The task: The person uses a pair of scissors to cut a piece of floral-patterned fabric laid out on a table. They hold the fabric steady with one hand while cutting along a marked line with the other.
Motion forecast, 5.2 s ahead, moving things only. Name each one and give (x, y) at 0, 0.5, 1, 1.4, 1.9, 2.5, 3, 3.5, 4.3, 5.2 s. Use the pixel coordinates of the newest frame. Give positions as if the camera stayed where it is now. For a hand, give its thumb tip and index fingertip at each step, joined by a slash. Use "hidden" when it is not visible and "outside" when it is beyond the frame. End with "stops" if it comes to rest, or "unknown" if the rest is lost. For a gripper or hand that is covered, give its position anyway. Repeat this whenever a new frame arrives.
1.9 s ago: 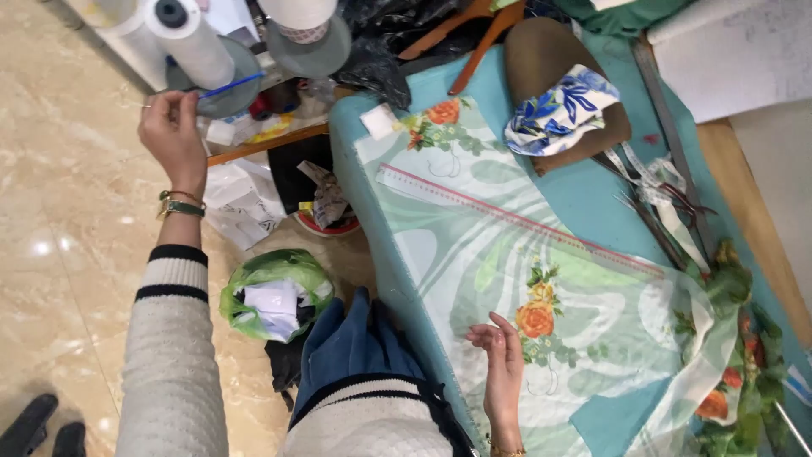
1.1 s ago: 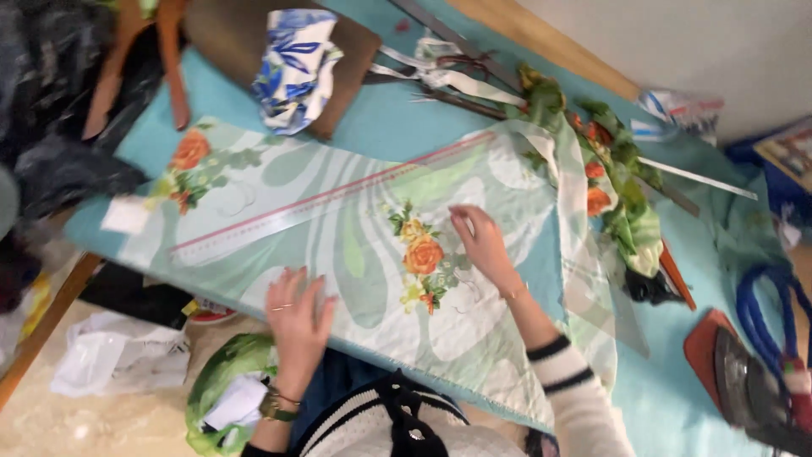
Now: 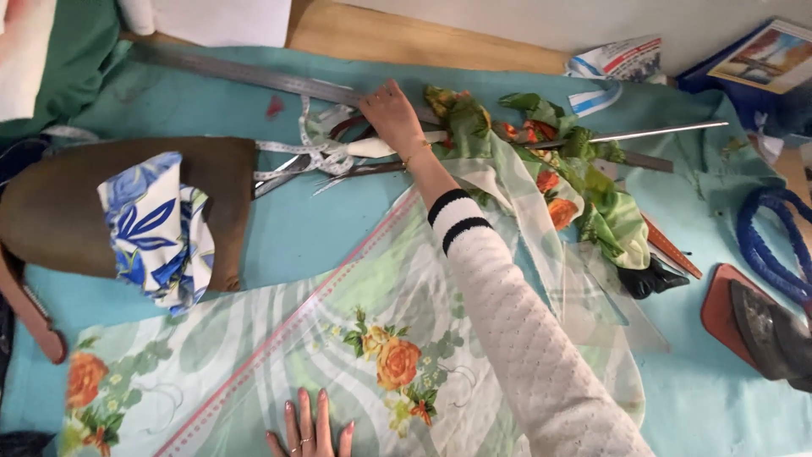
large dark tailor's scissors: (332, 140) (483, 98) (693, 382) (588, 420) (518, 427) (526, 447) outside outside outside outside
left hand: (350, 421)/(322, 393) (347, 418)/(319, 387) (341, 427)/(322, 405) outside outside outside outside outside outside outside
right hand: (379, 112)/(365, 101) (561, 104)/(560, 98) (635, 366)/(644, 349) (590, 429)/(563, 387) (528, 439)/(496, 401) outside/(505, 417) outside unknown

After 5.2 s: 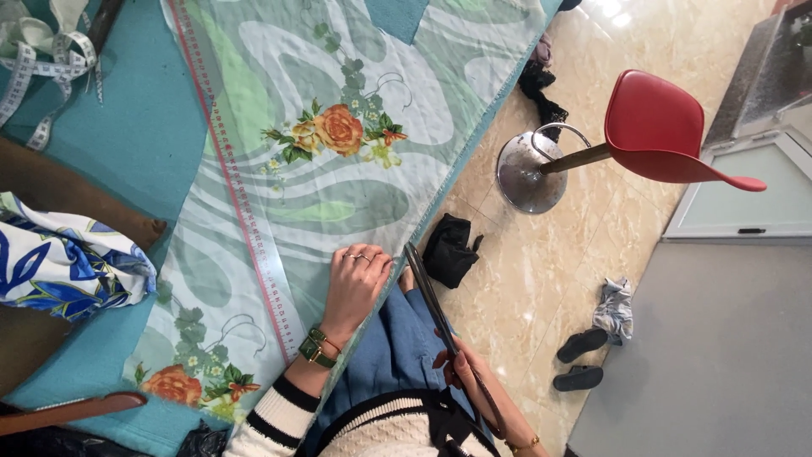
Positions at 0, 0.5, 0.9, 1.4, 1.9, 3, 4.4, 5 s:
large dark tailor's scissors: (440, 324) (436, 319) (434, 332) (413, 299) (412, 295) (404, 248) (384, 181) (375, 150)
right hand: (456, 349)/(432, 333) (447, 340)/(426, 349) (450, 357)/(427, 349) (418, 324)/(404, 311) (417, 314)/(400, 316) (411, 262)/(395, 279) (384, 189)/(388, 218) (377, 157)/(367, 188)

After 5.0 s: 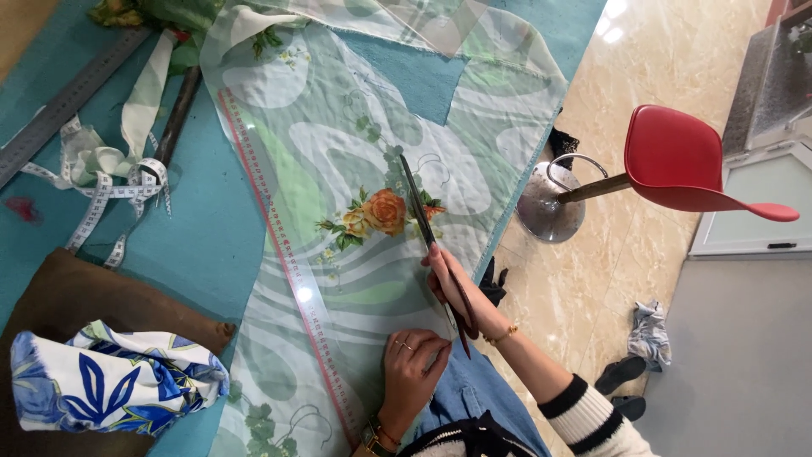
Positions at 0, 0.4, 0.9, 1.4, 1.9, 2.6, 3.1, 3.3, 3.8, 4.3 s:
large dark tailor's scissors: (429, 237) (425, 231) (415, 203) (412, 189) (407, 175) (398, 153) (395, 142) (394, 138) (453, 171) (511, 380)
right hand: (434, 247)/(422, 272) (427, 238)/(423, 265) (418, 206)/(411, 237) (410, 190)/(415, 223) (403, 173)/(410, 205) (395, 150)/(400, 189) (388, 139)/(396, 175) (388, 136)/(398, 174) (451, 168)/(441, 199) (529, 397)/(502, 405)

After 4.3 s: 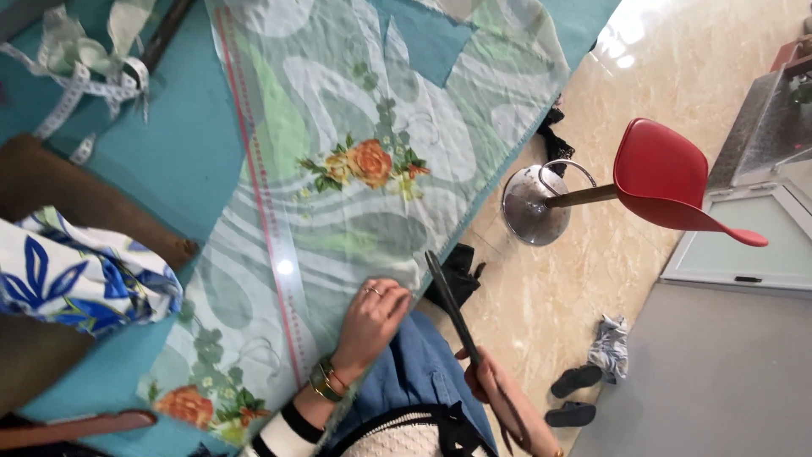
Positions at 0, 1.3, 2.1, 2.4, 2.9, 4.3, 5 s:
large dark tailor's scissors: (466, 336) (462, 372) (419, 370) (418, 368) (415, 351) (413, 343) (407, 320)
left hand: (408, 300)/(406, 295) (404, 329)/(398, 320) (402, 333)/(400, 332) (402, 332)/(400, 331) (401, 335)/(399, 333) stops
right hand: (479, 353)/(453, 361) (478, 383)/(452, 391) (425, 390)/(402, 394) (425, 386)/(404, 394) (421, 364)/(405, 379) (423, 350)/(407, 375) (409, 328)/(404, 354)

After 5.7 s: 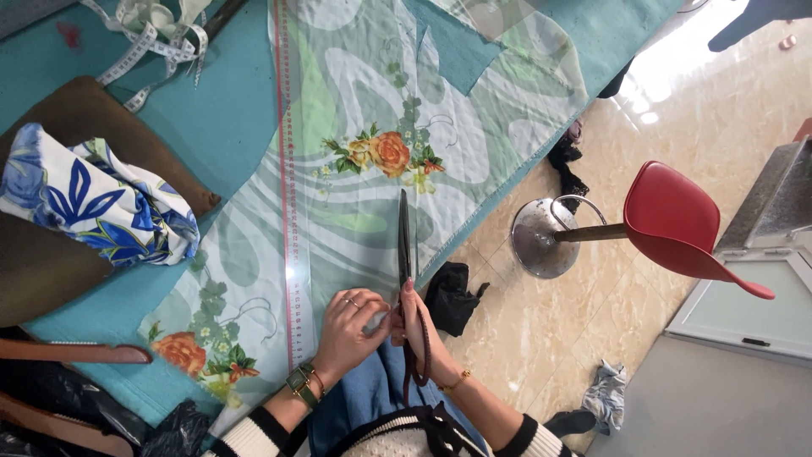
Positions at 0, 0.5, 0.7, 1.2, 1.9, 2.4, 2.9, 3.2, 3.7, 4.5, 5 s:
large dark tailor's scissors: (406, 275) (412, 241) (409, 233) (405, 232) (405, 208) (403, 179) (405, 159) (406, 153) (405, 124) (404, 94) (405, 82)
left hand: (389, 311)/(386, 309) (301, 142)/(299, 134) (292, 145)/(292, 139) stops
right hand: (408, 281)/(406, 310) (414, 245)/(394, 271) (411, 239)/(391, 265) (409, 238)/(386, 263) (405, 213)/(390, 243) (402, 181)/(386, 213) (405, 159)/(391, 192) (404, 151)/(394, 187) (402, 123)/(395, 160) (403, 90)/(391, 133) (401, 80)/(394, 125)

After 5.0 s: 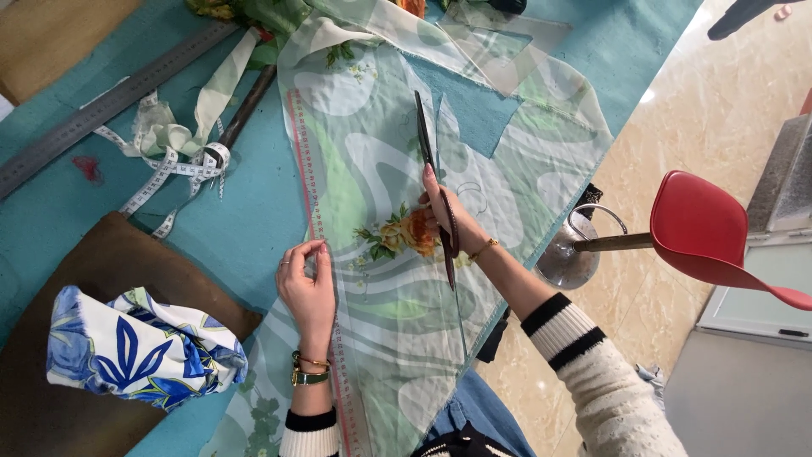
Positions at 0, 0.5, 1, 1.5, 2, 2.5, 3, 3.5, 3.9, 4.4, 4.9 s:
large dark tailor's scissors: (429, 165) (427, 155) (425, 139) (448, 143) (537, 230) (522, 205) (548, 197) (525, 189) (608, 173) (510, 439) (526, 424)
narrow floral fabric strip: hidden hidden (438, 253) (438, 253) (438, 253) (436, 242) (417, 240) (272, 325) (127, 410) stops
left hand: (322, 251)/(322, 245) (324, 251)/(324, 245) (324, 251)/(324, 246) (326, 250)/(326, 245) (343, 255)/(339, 251) (444, 256)/(440, 246) (419, 241)/(416, 244) unknown
right hand: (426, 167)/(419, 205) (424, 152)/(417, 192) (422, 134)/(415, 176) (453, 134)/(433, 172) (527, 250)/(540, 249) (541, 225)/(539, 217) (544, 218)/(557, 203) (542, 202)/(542, 198) (593, 191)/(607, 186) outside/(506, 455) (549, 452)/(498, 437)

